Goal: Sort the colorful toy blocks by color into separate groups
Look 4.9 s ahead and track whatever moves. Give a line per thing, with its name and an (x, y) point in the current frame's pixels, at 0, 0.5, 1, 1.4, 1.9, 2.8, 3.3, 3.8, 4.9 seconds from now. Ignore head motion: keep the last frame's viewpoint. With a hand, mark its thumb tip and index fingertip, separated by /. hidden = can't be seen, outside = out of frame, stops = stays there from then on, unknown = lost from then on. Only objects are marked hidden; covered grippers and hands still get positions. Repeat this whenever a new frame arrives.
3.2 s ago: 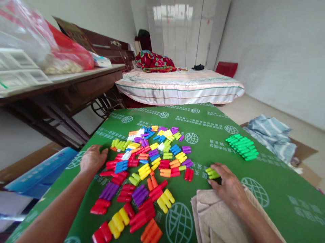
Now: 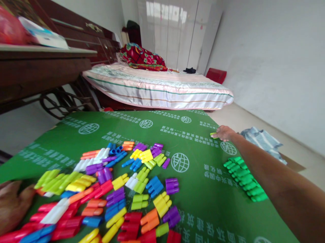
lime green toy block: (61, 182) (61, 182) (61, 182) (61, 182) (61, 182) (84, 200) (157, 173) (179, 179) hidden
right hand: (211, 137)/(217, 138) (211, 136)/(217, 138) (202, 136)/(206, 136) (162, 163)/(160, 159) (57, 204)/(60, 196) (78, 222)/(88, 191) (159, 183)/(155, 174) (177, 181)/(179, 180) (154, 172)/(150, 167)

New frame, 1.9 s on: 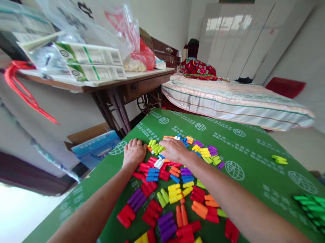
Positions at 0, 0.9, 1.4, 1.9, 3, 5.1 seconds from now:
lime green toy block: (159, 148) (182, 155) (218, 161) (235, 175) hidden hidden
right hand: (162, 153)/(160, 150) (183, 164)/(180, 152) (217, 170)/(215, 162) (232, 176)/(233, 177) (210, 161)/(206, 156) (275, 159)/(285, 164)

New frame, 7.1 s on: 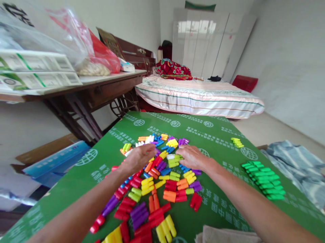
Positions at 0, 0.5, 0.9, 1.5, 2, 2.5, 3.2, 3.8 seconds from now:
lime green toy block: (176, 159) (193, 152) (233, 144) (241, 147) (241, 146) (240, 145) (242, 145) (246, 144)
white toy block: (171, 157) (169, 147) (170, 147) (173, 149) stops
lime green toy block: (203, 162) (203, 162) (203, 162) (203, 162) (203, 162) (203, 162) (203, 162) (193, 163)
left hand: (155, 151)/(153, 152) (174, 151)/(173, 149) (172, 149)/(173, 144) (173, 151)/(173, 147) (172, 153)/(172, 149) (173, 153)/(173, 150) (181, 158)/(178, 156) (194, 158)/(191, 161)
right hand: (182, 160)/(179, 159) (196, 158)/(194, 155) (238, 147)/(233, 143) (247, 150)/(243, 147) (242, 149)/(243, 147) (242, 149)/(242, 146) unknown

